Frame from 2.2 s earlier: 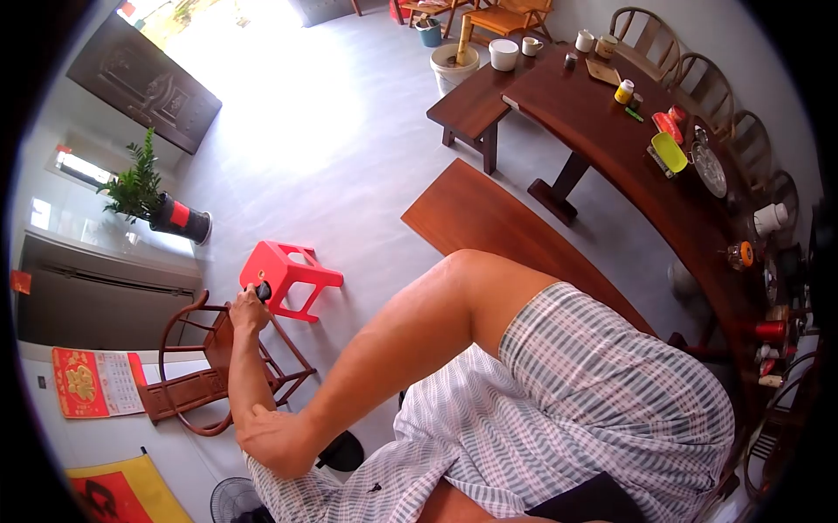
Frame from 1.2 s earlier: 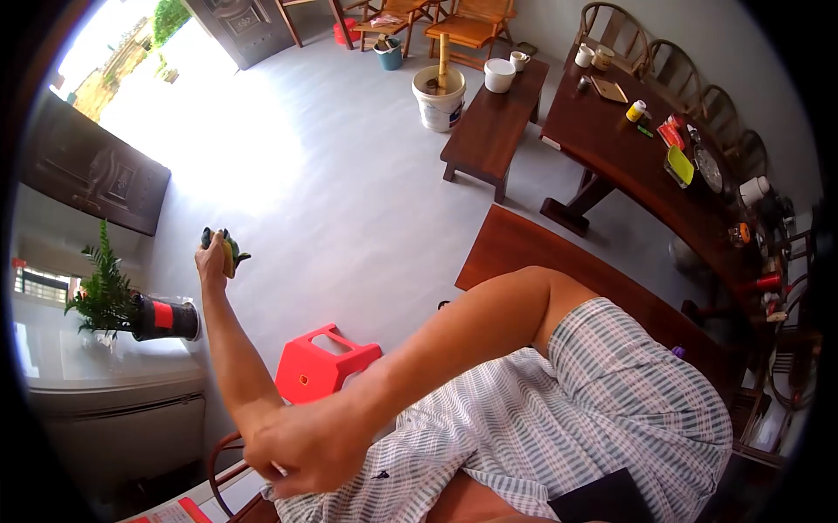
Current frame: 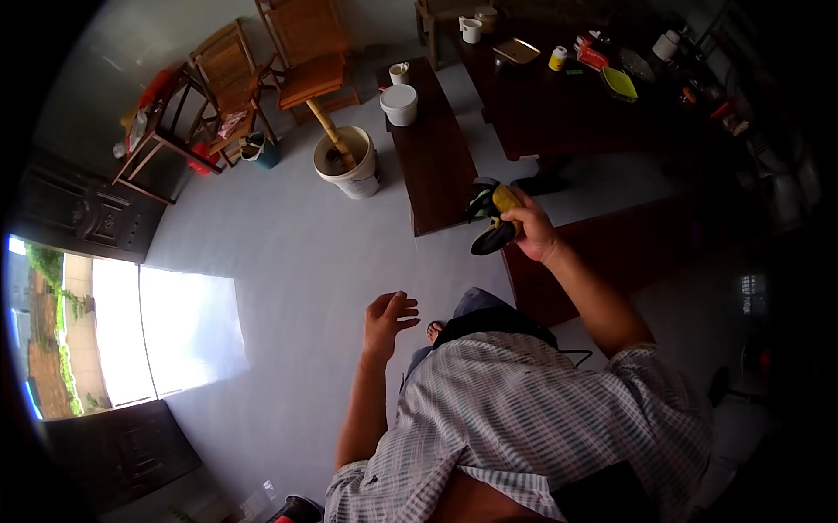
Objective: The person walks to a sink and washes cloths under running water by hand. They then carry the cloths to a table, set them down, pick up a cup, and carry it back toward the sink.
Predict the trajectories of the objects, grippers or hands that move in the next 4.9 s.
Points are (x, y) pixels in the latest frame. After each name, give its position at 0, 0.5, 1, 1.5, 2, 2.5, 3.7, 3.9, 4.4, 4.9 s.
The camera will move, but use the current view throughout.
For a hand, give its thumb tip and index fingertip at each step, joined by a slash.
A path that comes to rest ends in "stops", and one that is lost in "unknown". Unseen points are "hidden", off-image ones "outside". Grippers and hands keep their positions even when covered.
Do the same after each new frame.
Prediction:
bunch of yellow and green cloths: (494, 212) (562, 98) (540, 119) stops
white mug with a spoon: (399, 73) (399, 73) (399, 73) (399, 73) (401, 71) (408, 52) (587, 341) (621, 366) (678, 393) (717, 381)
left hand: (402, 294)/(408, 297) (371, 177)/(375, 187) (370, 87)/(354, 88) (401, 75)/(385, 64) (409, 76)/(395, 68) (415, 61)/(406, 43) (570, 358)/(606, 333) (609, 381)/(636, 359) (668, 406)/(689, 386) (710, 396)/(724, 373)
right hand: (506, 215)/(496, 191) (545, 93)/(559, 80) (506, 133)/(531, 114) (500, 128)/(527, 115) (501, 131)/(527, 115) (500, 128)/(527, 112) (458, 416)/(456, 420) (500, 436)/(494, 439) (533, 457)/(527, 459) (613, 457)/(607, 461)

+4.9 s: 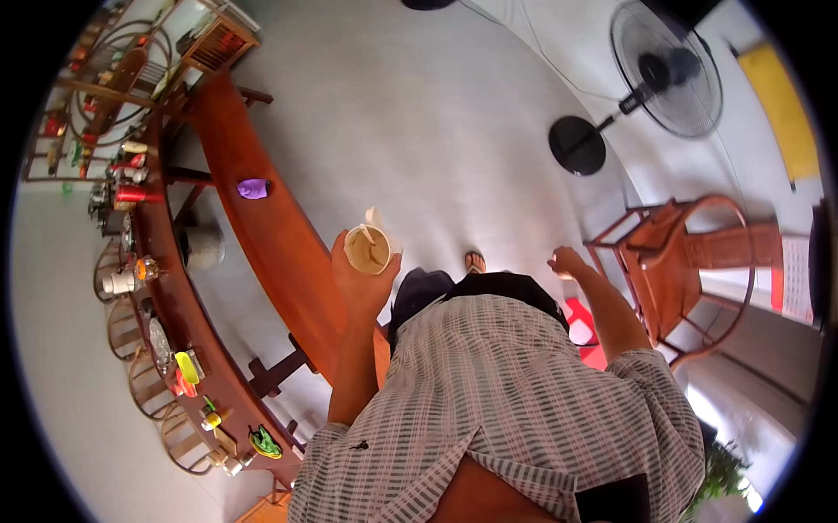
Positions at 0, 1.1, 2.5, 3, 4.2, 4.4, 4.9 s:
white mug with a spoon: (368, 248) (247, 13) outside outside outside outside outside
left hand: (397, 258)/(350, 235) (260, 7)/(238, 13) outside outside outside outside outside
right hand: (547, 263)/(553, 264) (429, 70)/(436, 70) outside outside outside outside outside

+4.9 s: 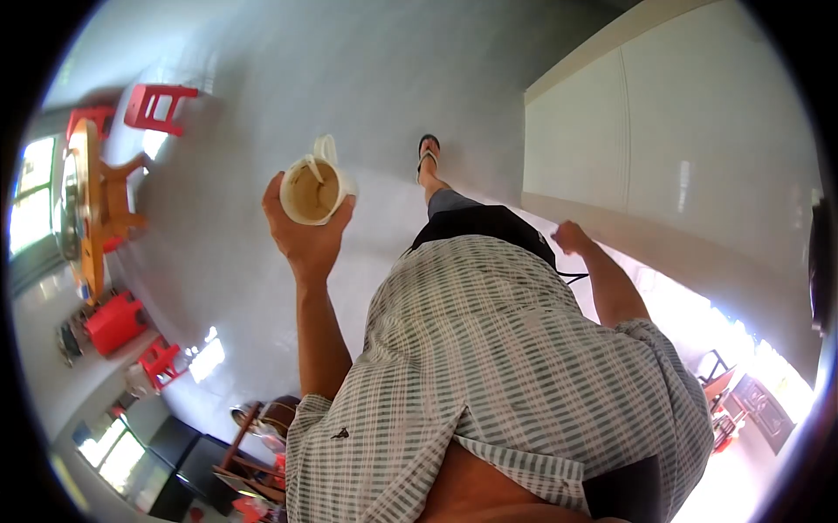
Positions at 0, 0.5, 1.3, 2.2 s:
white mug with a spoon: (313, 191) (317, 83) (301, 74) (335, 68)
left hand: (347, 205)/(286, 181) (350, 83)/(309, 43) (299, 106)/(309, 49) (317, 95)/(356, 55)
right hand: (550, 239)/(561, 248) (505, 128)/(508, 132) (314, 189)/(328, 184) (281, 178)/(294, 182)

